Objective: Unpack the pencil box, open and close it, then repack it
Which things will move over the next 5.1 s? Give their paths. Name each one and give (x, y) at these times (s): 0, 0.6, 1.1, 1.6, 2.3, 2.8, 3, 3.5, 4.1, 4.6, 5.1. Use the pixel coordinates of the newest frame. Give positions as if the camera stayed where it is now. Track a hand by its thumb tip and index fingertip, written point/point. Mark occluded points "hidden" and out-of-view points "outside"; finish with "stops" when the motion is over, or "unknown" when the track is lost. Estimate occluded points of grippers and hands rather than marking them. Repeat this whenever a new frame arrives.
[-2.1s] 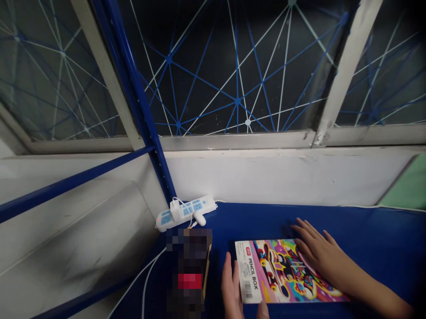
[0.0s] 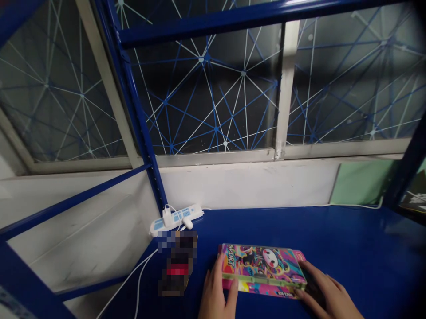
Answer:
colorful printed backing card: (265, 278) (265, 265) (263, 262) (267, 283) (270, 293) (282, 292) (288, 288) (290, 283) (277, 274) (272, 271) (279, 275)
green cartoon pencil box: (262, 265) (262, 269) (258, 266) (260, 272) (264, 275) (272, 279) (276, 275) (278, 272) hidden hidden hidden
clear plastic blister tray: (264, 266) (265, 266) (263, 264) (264, 273) (268, 276) (280, 280) (286, 277) (287, 274) hidden hidden hidden
left hand: (226, 276)/(221, 255) (224, 274)/(220, 261) (223, 281)/(224, 263) (231, 292)/(232, 267) (224, 281)/(222, 266) (229, 285)/(221, 272) (229, 284)/(226, 280) (223, 273)/(229, 266) (223, 274)/(228, 268) (220, 278)/(222, 258) (218, 276)/(217, 252)
right hand: (300, 290)/(298, 266) (300, 299)/(306, 266) (308, 301)/(301, 271) (299, 302)/(298, 267) (314, 303)/(306, 276) unknown

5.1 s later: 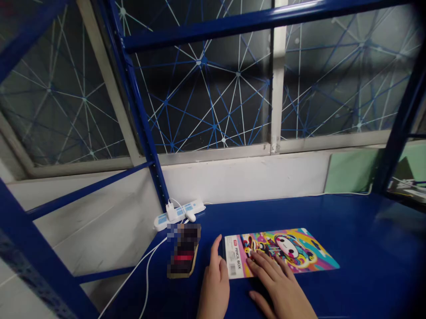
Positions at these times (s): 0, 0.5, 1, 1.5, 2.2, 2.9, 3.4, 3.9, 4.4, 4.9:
colorful printed backing card: (278, 253) (291, 247) (277, 223) (295, 221) (307, 230) (358, 230) (291, 285) (270, 268) stops
green cartoon pencil box: hidden (235, 253) (247, 238) (256, 225) (249, 228) stops
clear plastic blister tray: hidden (230, 237) (229, 217) (240, 218) (245, 219) (261, 229) (260, 229) (260, 227) (253, 229) (255, 229)
left hand: (223, 257)/(220, 238) (227, 255)/(227, 240) (247, 237)/(236, 220) (239, 239)/(238, 224) (253, 240)/(244, 222) (245, 232)/(245, 224) (237, 231)/(235, 221) (241, 232)/(242, 225) (246, 236)/(240, 217) (246, 234)/(232, 209)
right hand: (253, 290)/(245, 262) (291, 271)/(283, 247) (265, 240)/(254, 224) (273, 233)/(266, 220) (281, 237)/(269, 226) (336, 233)/(314, 221) outside/(238, 280) (252, 268)/(247, 260) (266, 229)/(264, 221) (264, 225)/(265, 218)

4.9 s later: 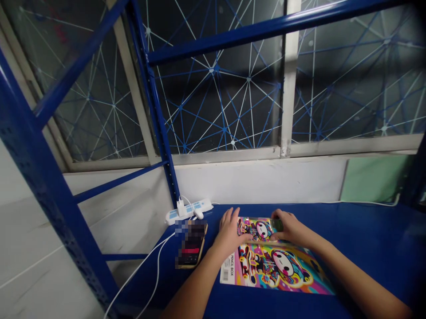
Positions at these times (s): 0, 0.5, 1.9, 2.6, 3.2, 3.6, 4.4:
green cartoon pencil box: (256, 229) (261, 229) (270, 266) (272, 267) (279, 275) stops
left hand: (250, 235)/(238, 210) (246, 232)/(247, 221) (249, 288)/(251, 259) (250, 291)/(232, 236) (255, 297)/(229, 236) (258, 301)/(231, 238) (251, 286)/(229, 238)
right hand: (270, 228)/(271, 221) (277, 232)/(275, 223) (301, 290)/(293, 257) (305, 285)/(293, 261) (316, 257)/(312, 260) (316, 256)/(317, 269) (318, 261)/(317, 267)

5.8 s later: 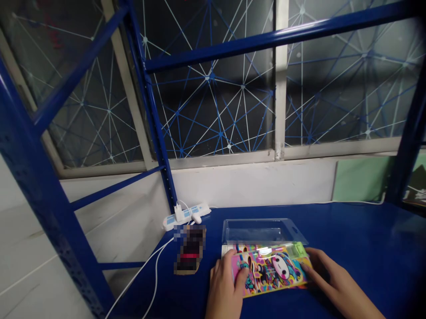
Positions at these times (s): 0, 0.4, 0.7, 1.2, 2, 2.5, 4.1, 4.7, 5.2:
left hand: (239, 269)/(235, 253) (256, 295)/(237, 246) (251, 293)/(233, 242) (249, 294)/(233, 242) (250, 292)/(230, 241) (251, 293)/(230, 239) (260, 309)/(263, 280) (267, 318)/(268, 279) (253, 281)/(256, 272)
right hand: (305, 266)/(302, 253) (303, 266)/(305, 267) (296, 270)/(294, 261) (260, 267)/(259, 257) (258, 261)/(265, 258) (258, 262)/(265, 258) (292, 311)/(282, 278) (304, 317)/(290, 266) unknown

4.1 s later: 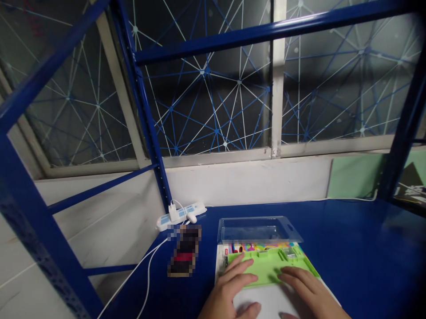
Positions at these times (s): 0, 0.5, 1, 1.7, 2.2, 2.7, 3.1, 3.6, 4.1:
green cartoon pencil box: (269, 269) (267, 268) (267, 268) (263, 267) (263, 263) (260, 246) (255, 214) (255, 224) (255, 226)
left hand: (256, 311)/(259, 281) outside/(264, 279) (249, 282)/(251, 272) (220, 255)/(212, 240) (226, 267)/(216, 242) unknown
right hand: (288, 312)/(277, 278) (300, 316)/(286, 265) unknown

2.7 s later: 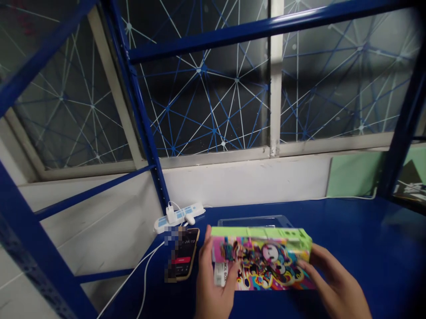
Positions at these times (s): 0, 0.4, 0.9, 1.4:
green cartoon pencil box: (260, 248) (254, 216) (254, 226) (254, 228)
right hand: (303, 262)/(302, 246) (274, 226)/(275, 213) (275, 234)/(276, 223) (275, 235)/(276, 225)

